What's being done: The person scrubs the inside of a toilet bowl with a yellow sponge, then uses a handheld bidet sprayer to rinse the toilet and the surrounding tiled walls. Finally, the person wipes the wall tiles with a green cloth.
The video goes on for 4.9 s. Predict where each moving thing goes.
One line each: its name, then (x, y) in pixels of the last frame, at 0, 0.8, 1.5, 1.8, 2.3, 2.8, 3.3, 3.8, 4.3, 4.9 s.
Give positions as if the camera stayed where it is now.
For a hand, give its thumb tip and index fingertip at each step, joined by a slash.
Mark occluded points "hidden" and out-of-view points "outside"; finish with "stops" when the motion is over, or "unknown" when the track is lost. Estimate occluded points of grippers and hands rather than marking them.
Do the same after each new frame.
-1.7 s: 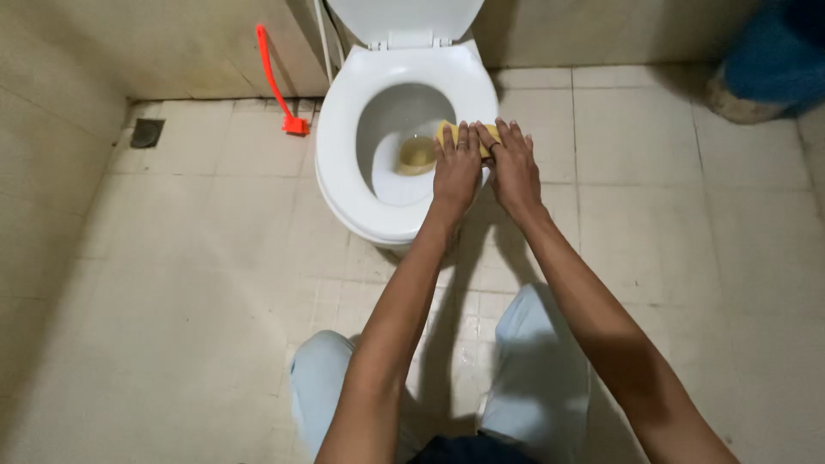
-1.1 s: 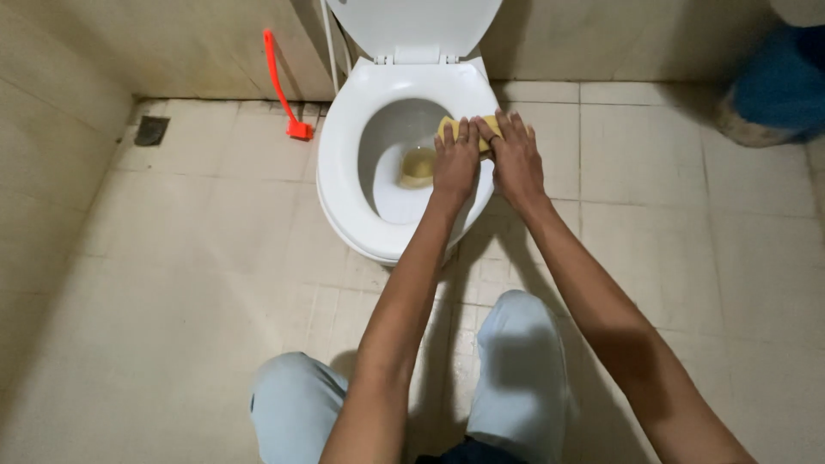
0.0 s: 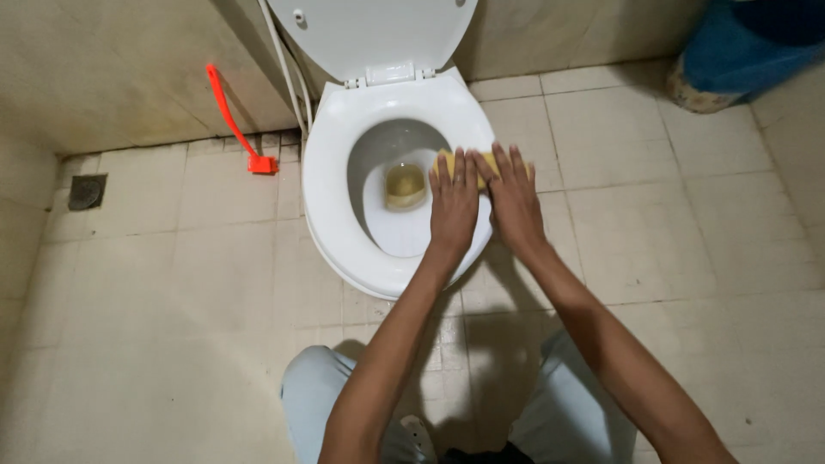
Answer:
yellow sponge: (481, 169) (458, 97) (491, 181) (495, 183) (475, 102) (366, 89) (419, 80) (456, 100) (352, 123) (443, 124)
left hand: (466, 191)/(469, 153) (456, 121)/(459, 84) (485, 206)/(492, 167) (490, 206)/(495, 167) (470, 123)/(469, 88) (358, 116)/(359, 77) (412, 102)/(415, 64) (442, 123)/(452, 88) (349, 141)/(350, 105) (434, 143)/(441, 110)
right hand: (493, 192)/(475, 150) (482, 116)/(465, 80) (514, 199)/(503, 168) (510, 206)/(505, 165) (475, 122)/(476, 83) (380, 108)/(361, 69) (450, 96)/(421, 62) (474, 119)/(453, 86) (384, 135)/(354, 104) (471, 141)/(445, 111)

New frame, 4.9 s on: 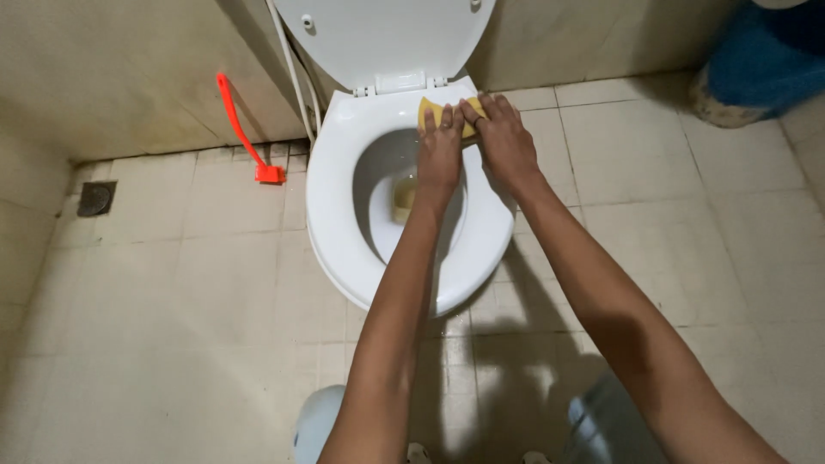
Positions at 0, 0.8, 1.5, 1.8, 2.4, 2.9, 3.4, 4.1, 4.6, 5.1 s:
yellow sponge: (459, 116) (490, 236) (483, 150) (465, 98) (480, 181) (488, 243) (483, 200) (492, 195) (472, 290) (375, 315)
left hand: (450, 137)/(456, 103) (474, 254)/(489, 221) (485, 164)/(482, 132) (465, 115)/(464, 83) (479, 193)/(480, 166) (478, 257)/(487, 229) (479, 215)/(482, 184) (483, 211)/(483, 182) (454, 309)/(464, 271) (360, 348)/(366, 303)
right hand: (489, 131)/(462, 102) (527, 266)/(501, 225) (501, 167)/(491, 129) (478, 111)/(469, 80) (503, 193)/(485, 164) (512, 268)/(496, 233) (499, 223)/(489, 184) (503, 210)/(491, 182) (489, 312)/(475, 278) (397, 346)/(375, 303)

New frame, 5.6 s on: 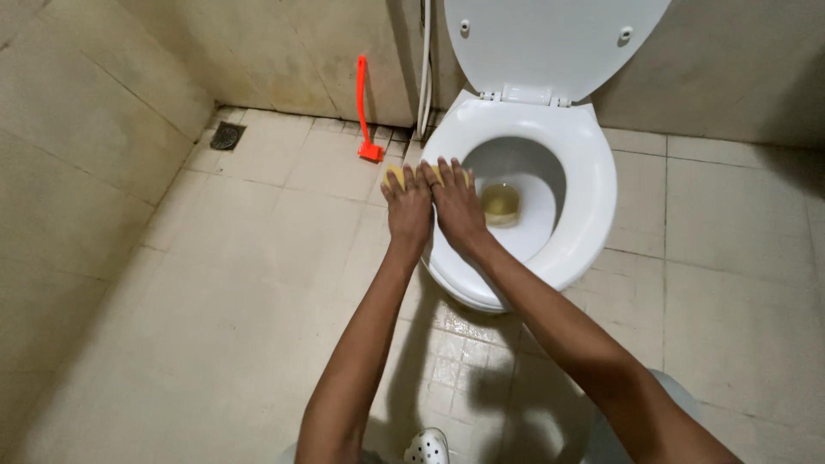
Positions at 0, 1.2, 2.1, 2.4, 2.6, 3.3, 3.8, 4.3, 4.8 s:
yellow sponge: (423, 178) (572, 111) (581, 218) (588, 237) (600, 224) (601, 158) (584, 203) (572, 263) (569, 303)
left hand: (423, 197)/(418, 166) (568, 129)/(575, 96) (572, 234)/(584, 204) (573, 256)/(587, 224) (579, 243)/(597, 208) (579, 171)/(586, 138) (571, 212)/(577, 185) (558, 274)/(574, 245) (551, 311)/(572, 287)
right hand: (438, 195)/(424, 162) (597, 126)/(589, 98) (617, 250)/(603, 208) (615, 269)/(605, 230) (619, 253)/(613, 208) (601, 169)/(606, 136) (601, 215)/(592, 188) (597, 289)/(588, 251) (592, 348)/(590, 296)

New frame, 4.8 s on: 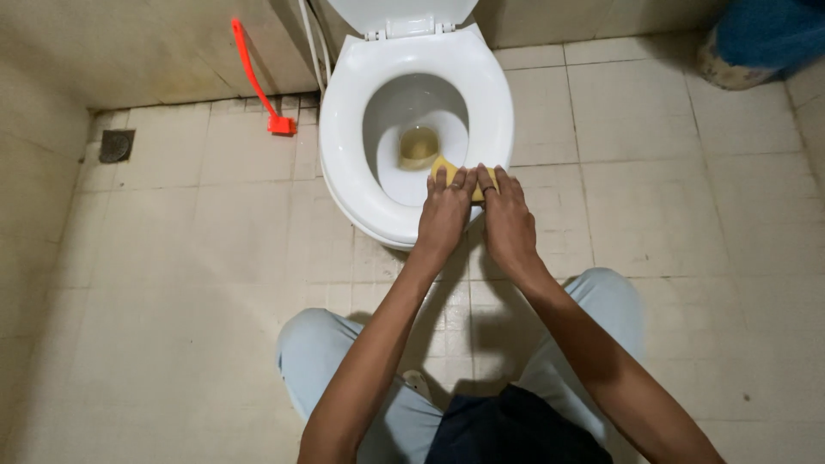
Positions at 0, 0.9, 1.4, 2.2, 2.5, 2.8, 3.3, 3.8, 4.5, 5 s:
yellow sponge: (470, 182) (492, 150) (496, 71) outside outside outside outside outside outside outside
left hand: (460, 196)/(471, 168) (472, 171)/(483, 130) (473, 98)/(488, 46) outside unknown
right hand: (499, 214)/(483, 167) (510, 175)/(493, 130) (526, 96)/(507, 41) unknown

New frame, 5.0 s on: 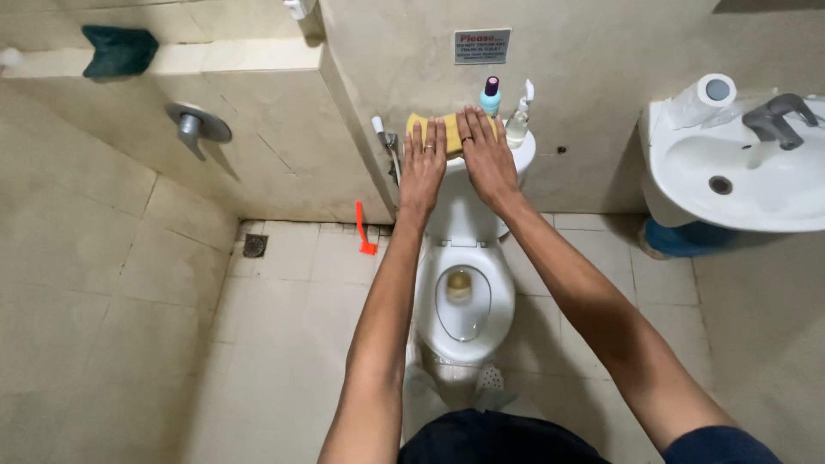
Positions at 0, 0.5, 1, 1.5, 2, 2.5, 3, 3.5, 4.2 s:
yellow sponge: (451, 131) (452, 132) (469, 144) (463, 146) (451, 124) stops
left hand: (426, 163)/(437, 118) (424, 135)/(436, 97) (447, 123)/(455, 97) (443, 124)/(447, 96) (447, 118)/(438, 81) (458, 128)/(447, 94) (468, 133)/(457, 96) (469, 139)/(456, 103) (482, 147)/(472, 111)
right hand: (471, 147)/(462, 109) (466, 119)/(455, 85) (467, 119)/(468, 90) (454, 119)/(464, 89) (452, 101)/(470, 64) (478, 116)/(502, 78) (492, 129)/(518, 92) (493, 134)/(518, 99) (496, 139)/(520, 104)

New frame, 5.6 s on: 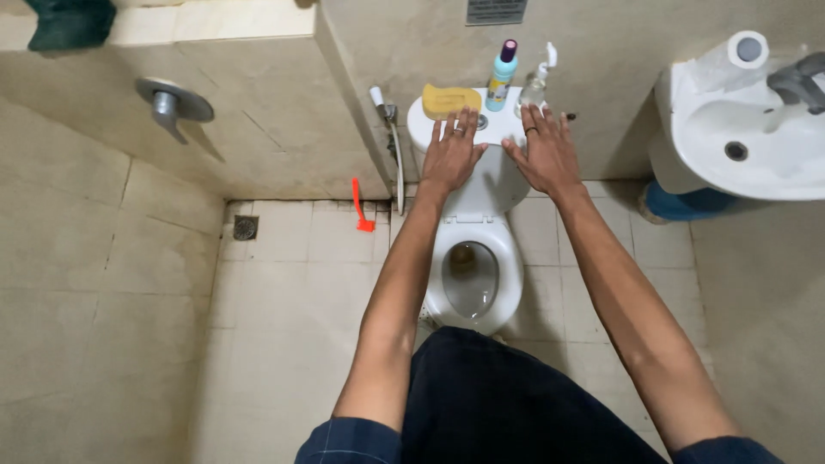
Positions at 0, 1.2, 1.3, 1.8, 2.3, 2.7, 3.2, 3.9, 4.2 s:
left hand: (486, 145)/(473, 108) (417, 168)/(397, 135) (411, 171)/(392, 138) (371, 180)/(349, 148) (327, 208)/(298, 179) (300, 219)/(273, 192) (273, 219)/(248, 191) (281, 214)/(261, 189) (330, 179)/(312, 154)
right hand: (501, 141)/(525, 105) (429, 169)/(447, 129) (421, 173)/(438, 133) (384, 178)/(399, 137) (344, 207)/(353, 163) (315, 217)/(324, 175) (285, 216)/(295, 174) (297, 207)/(310, 171) (328, 171)/(342, 139)

